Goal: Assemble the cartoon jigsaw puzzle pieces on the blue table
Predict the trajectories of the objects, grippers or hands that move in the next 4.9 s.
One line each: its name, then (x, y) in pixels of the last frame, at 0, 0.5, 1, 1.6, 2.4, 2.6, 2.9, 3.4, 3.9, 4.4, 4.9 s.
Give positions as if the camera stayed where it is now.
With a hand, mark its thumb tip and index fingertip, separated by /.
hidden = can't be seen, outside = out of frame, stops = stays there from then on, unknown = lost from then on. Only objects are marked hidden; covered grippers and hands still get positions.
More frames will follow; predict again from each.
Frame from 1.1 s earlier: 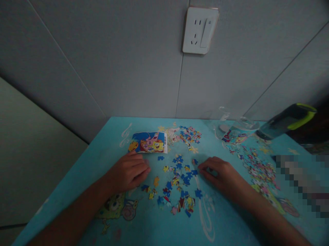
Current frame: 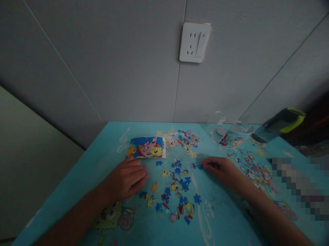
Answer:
blue jigsaw piece: (200, 167) (193, 191) (194, 193) (194, 193) (194, 193) (194, 193) (194, 193) hidden hidden hidden hidden
left hand: (145, 175)/(145, 179) (145, 174)/(145, 177) (146, 174)/(143, 178) (146, 174)/(142, 178) (146, 174)/(142, 177) (146, 174)/(143, 177) (146, 173)/(142, 176) (145, 172)/(142, 176) (145, 172)/(143, 175) (146, 173)/(143, 175) (140, 162)/(134, 167)
right hand: (205, 165)/(202, 167) (197, 190)/(194, 190) (192, 182)/(190, 182) (194, 184)/(192, 183) (192, 187)/(194, 186) (194, 186)/(194, 186) (194, 185)/(185, 183) (192, 187)/(184, 184) (193, 186)/(191, 185) (197, 197)/(196, 199) (182, 218)/(176, 215)

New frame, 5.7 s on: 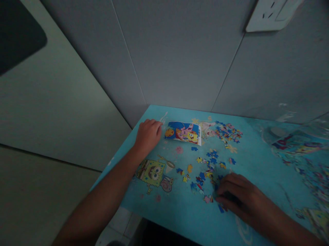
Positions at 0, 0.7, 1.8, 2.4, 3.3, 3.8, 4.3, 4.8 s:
blue and yellow jigsaw piece: (180, 172) (180, 172) (180, 171) (180, 171) (183, 169) (184, 171) (188, 177) (190, 178)
left hand: (161, 128)/(163, 126) (171, 135)/(173, 134) (179, 176)/(170, 163) (179, 168)/(172, 162) (179, 170)/(184, 166) (180, 173)/(184, 171) (184, 179)/(187, 176) (187, 160)/(191, 158)
right hand: (220, 199)/(219, 200) (218, 197)/(220, 196) (222, 190)/(220, 192) (222, 190)/(219, 191) (221, 189)/(219, 192) (221, 191)/(218, 193) (220, 190)/(220, 192) (226, 177)/(224, 179)

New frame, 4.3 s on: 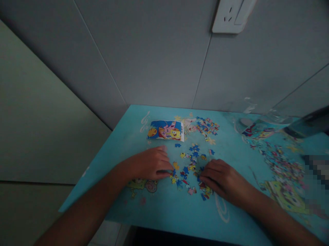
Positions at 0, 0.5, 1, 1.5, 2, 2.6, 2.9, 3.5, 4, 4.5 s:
blue jigsaw piece: (196, 148) (196, 148) (196, 148) (199, 147) (228, 148) (220, 154) (221, 153) (216, 154) (211, 163) (211, 163)
left hand: (170, 176)/(172, 173) (171, 157)/(175, 154) (173, 156)/(178, 150) (173, 155)/(178, 149) (170, 155)/(178, 150) stops
right hand: (202, 180)/(202, 182) (207, 167)/(206, 169) (206, 150)/(201, 145) (202, 147)/(202, 146) (232, 148)/(229, 148) (224, 153)/(220, 153) (225, 152)/(220, 151) (222, 153)/(218, 153) (215, 161)/(210, 161) (213, 170)/(209, 169)

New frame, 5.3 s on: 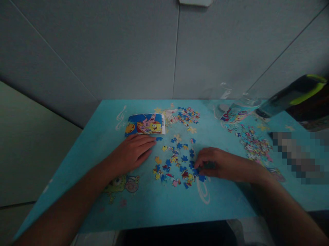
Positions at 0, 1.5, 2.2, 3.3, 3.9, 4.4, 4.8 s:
right hand: (202, 174)/(196, 172) (190, 170)/(185, 170) (182, 174)/(177, 174) (197, 144)/(193, 142) (197, 145)/(193, 143) (198, 144)/(194, 143) (187, 165)/(183, 166)

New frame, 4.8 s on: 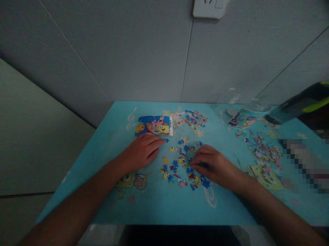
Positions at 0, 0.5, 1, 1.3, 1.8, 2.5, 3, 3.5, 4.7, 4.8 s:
right hand: (194, 167)/(190, 167) (190, 175)/(187, 170) (190, 172)/(189, 170) (191, 172)/(190, 171) (191, 174)/(191, 174) (195, 161)/(192, 162) (201, 152)/(197, 152) (202, 152)/(198, 152) (201, 152)/(198, 152) (200, 155)/(196, 155)

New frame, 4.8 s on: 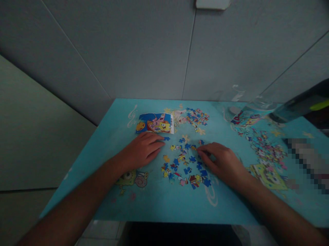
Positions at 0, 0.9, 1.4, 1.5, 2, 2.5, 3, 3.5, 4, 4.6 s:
blue jigsaw piece: (204, 173) (204, 173) (203, 174) (203, 174) (202, 176) (201, 153) (202, 152) (204, 148) stops
right hand: (201, 154)/(197, 154) (207, 176)/(203, 173) (206, 176)/(204, 175) (205, 176)/(203, 174) (205, 177)/(203, 178) (204, 154)/(201, 155) (205, 152)/(202, 153) (208, 148)/(203, 145) stops

